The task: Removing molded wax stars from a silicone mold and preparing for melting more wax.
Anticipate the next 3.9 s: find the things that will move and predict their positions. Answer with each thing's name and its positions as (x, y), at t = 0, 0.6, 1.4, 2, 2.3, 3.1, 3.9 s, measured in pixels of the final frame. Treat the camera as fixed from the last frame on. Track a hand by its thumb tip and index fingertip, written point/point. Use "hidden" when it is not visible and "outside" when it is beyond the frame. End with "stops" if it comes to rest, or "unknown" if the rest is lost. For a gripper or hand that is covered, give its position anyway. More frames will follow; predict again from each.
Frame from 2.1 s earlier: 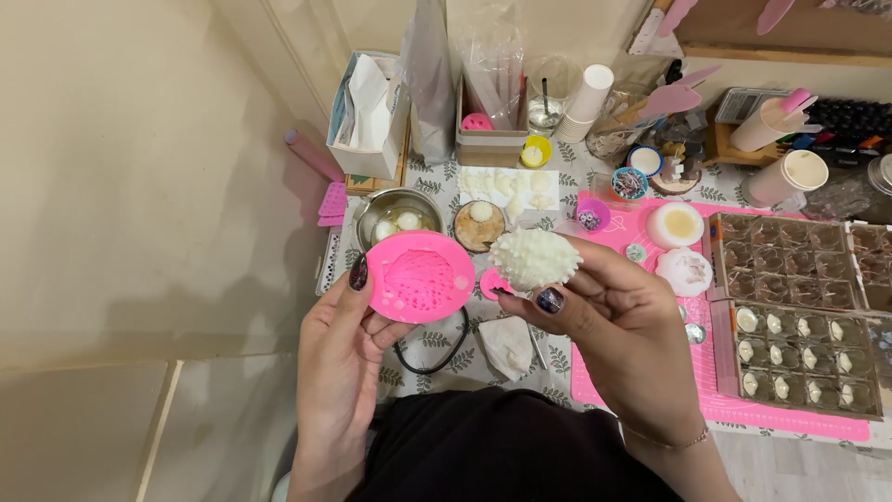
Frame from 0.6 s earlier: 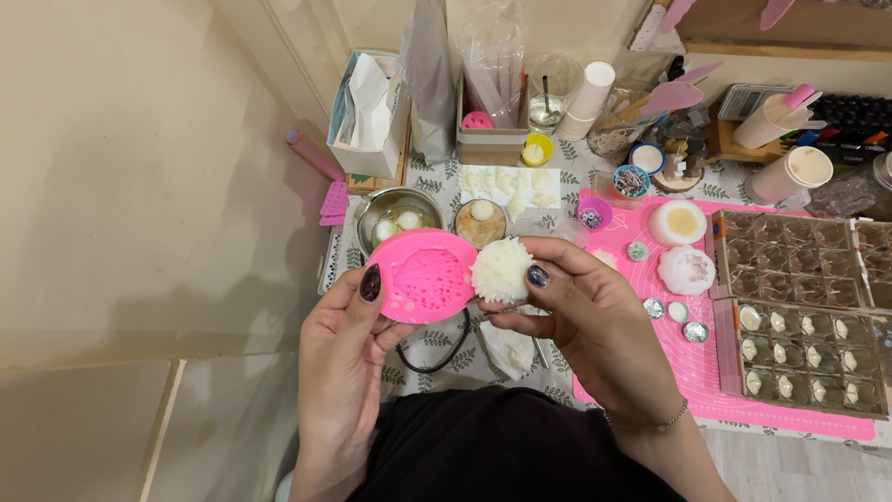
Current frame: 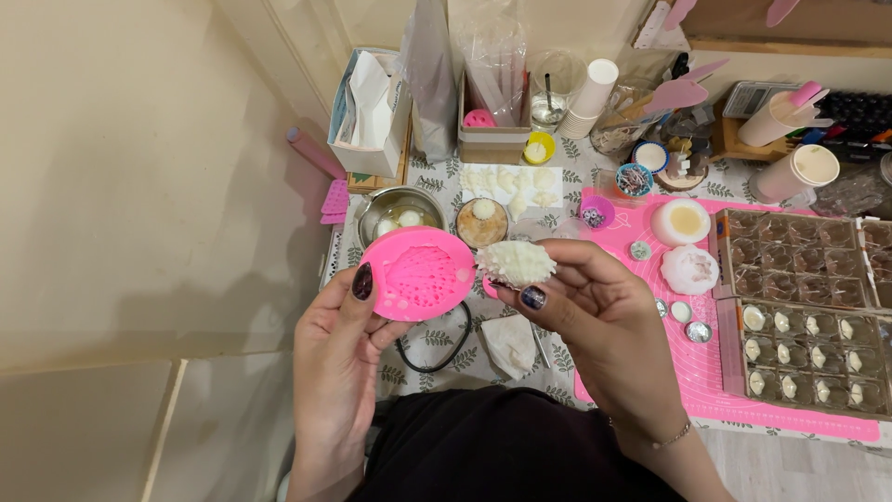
large oval pink silicone mold: (417, 273) (411, 270) (421, 221) (515, 296) (521, 303) (321, 234) (375, 216)
spiky white molded wax piece: (514, 262) (543, 213) (564, 163) (510, 188) (500, 192) hidden hidden
left hand: (358, 281)/(386, 264) (352, 278)/(380, 263) (372, 227)/(393, 218) (489, 279)/(465, 206) (499, 282)/(479, 208) (301, 260)/(299, 226) (371, 252)/(360, 226)
right hand: (535, 295)/(527, 254) (571, 236)/(561, 214) (588, 167)/(579, 168) (530, 195)/(518, 191) (521, 203)/(514, 195) (423, 223)/(426, 217) (410, 243)/(396, 220)

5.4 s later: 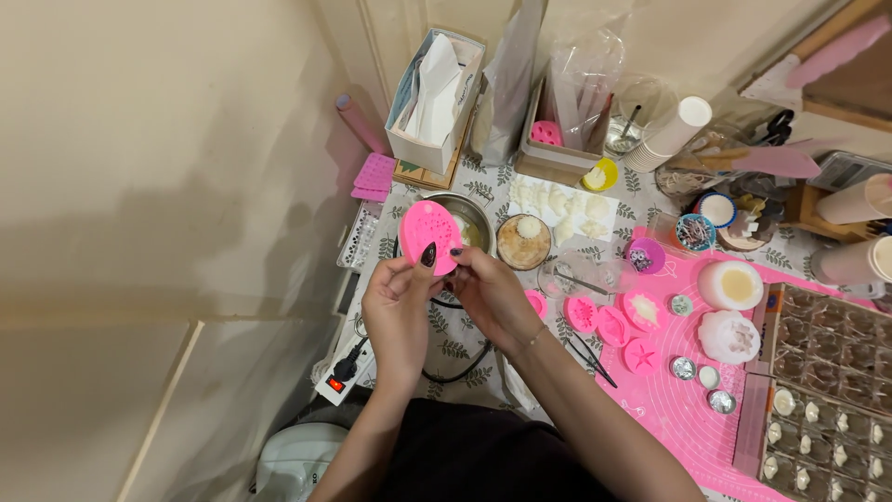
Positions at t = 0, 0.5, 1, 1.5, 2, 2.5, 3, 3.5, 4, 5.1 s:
large oval pink silicone mold: (431, 237) (417, 232) (420, 230) (411, 226) (412, 227) (433, 245) (438, 247) (435, 259) (403, 246) (410, 232)
left hand: (425, 260)/(426, 259) (409, 248)/(410, 250) (417, 246)/(414, 248) (404, 242)/(402, 242) (402, 244)/(402, 241) (407, 250)/(411, 236) (413, 248)/(417, 237) (416, 251)/(412, 248) (383, 237)/(382, 237) (386, 242)/(391, 228)
right hand: (460, 252)/(458, 259) (448, 247)/(439, 249) (448, 240)/(439, 245) (461, 243)/(456, 236) (462, 239)/(454, 238) (460, 231)/(441, 209) (463, 229)/(445, 215) (461, 237)/(453, 217) (451, 228)/(449, 218) (461, 243)/(444, 221)

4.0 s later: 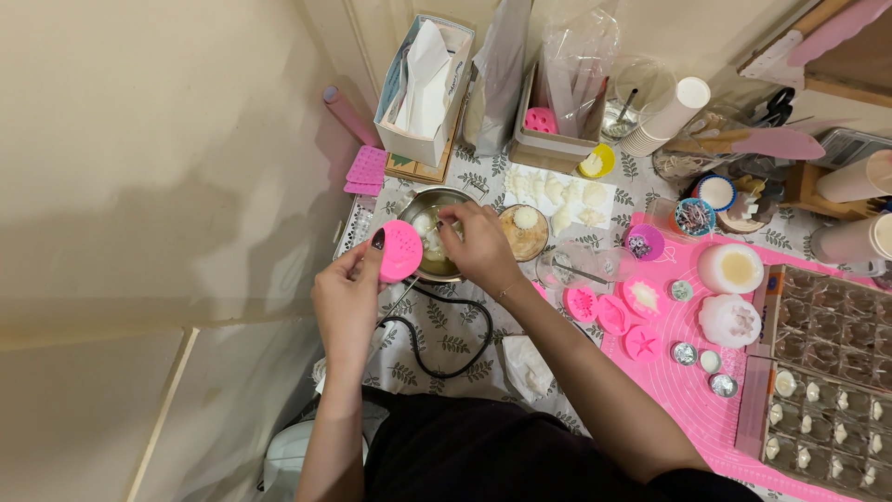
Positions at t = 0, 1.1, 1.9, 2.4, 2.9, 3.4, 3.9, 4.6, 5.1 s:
large oval pink silicone mold: (397, 251) (404, 236) (419, 221) (431, 222) (431, 221) (433, 217) (429, 217) (428, 220) (422, 210)
left hand: (377, 243)/(375, 242) (379, 248)/(384, 232) (412, 252)/(402, 235) (414, 243)/(413, 225) (412, 241)/(413, 223) (414, 237)/(412, 219) (408, 235)/(408, 216) stops
right hand: (446, 228)/(444, 218) (457, 244)/(439, 222) (447, 237)/(431, 219) (453, 239)/(440, 226) (453, 243)/(436, 222) (452, 236)/(437, 225) (451, 238)/(435, 229) (448, 239)/(432, 232) (445, 236)/(443, 212)

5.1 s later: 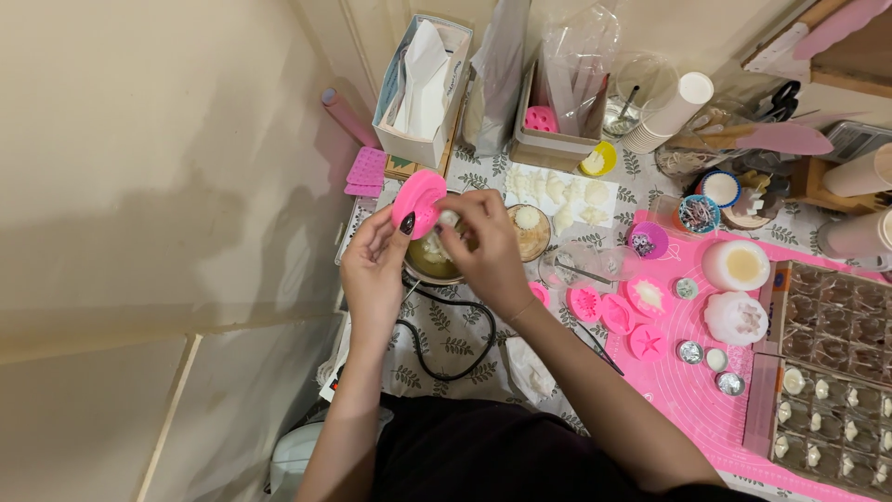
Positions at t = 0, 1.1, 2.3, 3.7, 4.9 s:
large oval pink silicone mold: (418, 204) (420, 198) (427, 208) (429, 221) (450, 239)
left hand: (406, 226)/(401, 205) (408, 222)/(401, 202) (412, 230)/(405, 205) (385, 227)/(410, 218) (409, 213)/(435, 219)
right hand: (442, 229)/(439, 205) (438, 243)/(430, 216) (450, 221)/(439, 201) (462, 215)/(439, 215) (471, 260)/(457, 249)

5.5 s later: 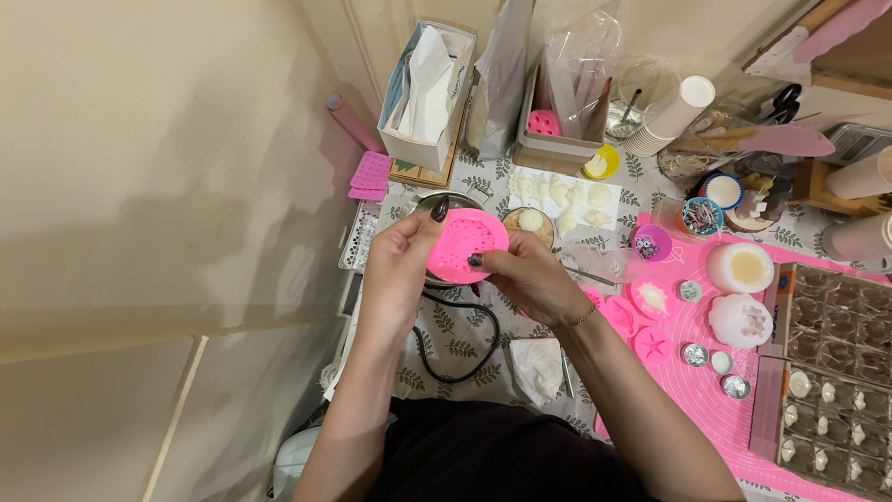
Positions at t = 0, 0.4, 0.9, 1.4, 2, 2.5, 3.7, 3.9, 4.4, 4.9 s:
large oval pink silicone mold: (466, 245) (475, 247) (476, 259) (486, 256) (486, 255) (481, 260) (493, 246) (503, 244) (494, 253) (470, 244)
left hand: (440, 219)/(454, 218) (450, 218)/(460, 216) (455, 228)/(467, 239) (467, 224)/(478, 238) (468, 226)/(477, 230) (467, 226)/(473, 242) (469, 217)/(482, 218) (478, 213)/(492, 211) (472, 219)/(486, 210) (437, 235)/(448, 232)
right hand: (480, 256)/(463, 248) (495, 248)/(476, 234) (498, 257)/(476, 243) (508, 251)/(485, 244) (505, 247)/(486, 243) (499, 252)/(478, 245) (511, 243)/(493, 240) (508, 247)/(491, 245) (490, 254)/(477, 240) (470, 243)/(456, 240)

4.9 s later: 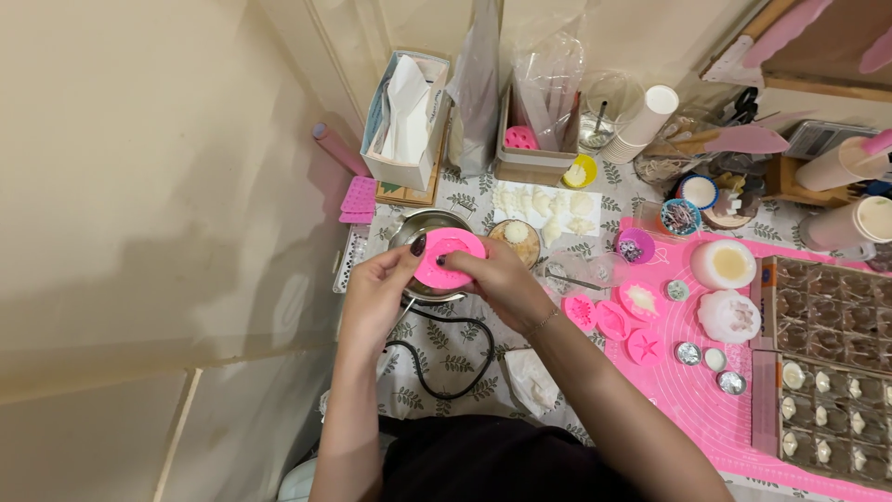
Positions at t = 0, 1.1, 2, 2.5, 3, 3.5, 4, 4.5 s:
large oval pink silicone mold: (449, 258) (422, 254) (517, 309) (661, 422) (656, 403) (666, 392) (546, 386) (457, 331)
left hand: (416, 252)/(427, 248) (417, 276)/(412, 259) (485, 314)/(495, 295) (559, 390)/(556, 356) (570, 393)/(558, 366) (675, 405)/(639, 357) (506, 368)/(566, 350) (423, 307)/(472, 296)
right hand: (448, 257)/(435, 255) (459, 241)/(430, 226) (533, 332)/(525, 308) (678, 426)/(682, 420) (677, 405)/(672, 392) (704, 442)/(693, 392) (606, 387)/(610, 376) (548, 380)/(554, 369)

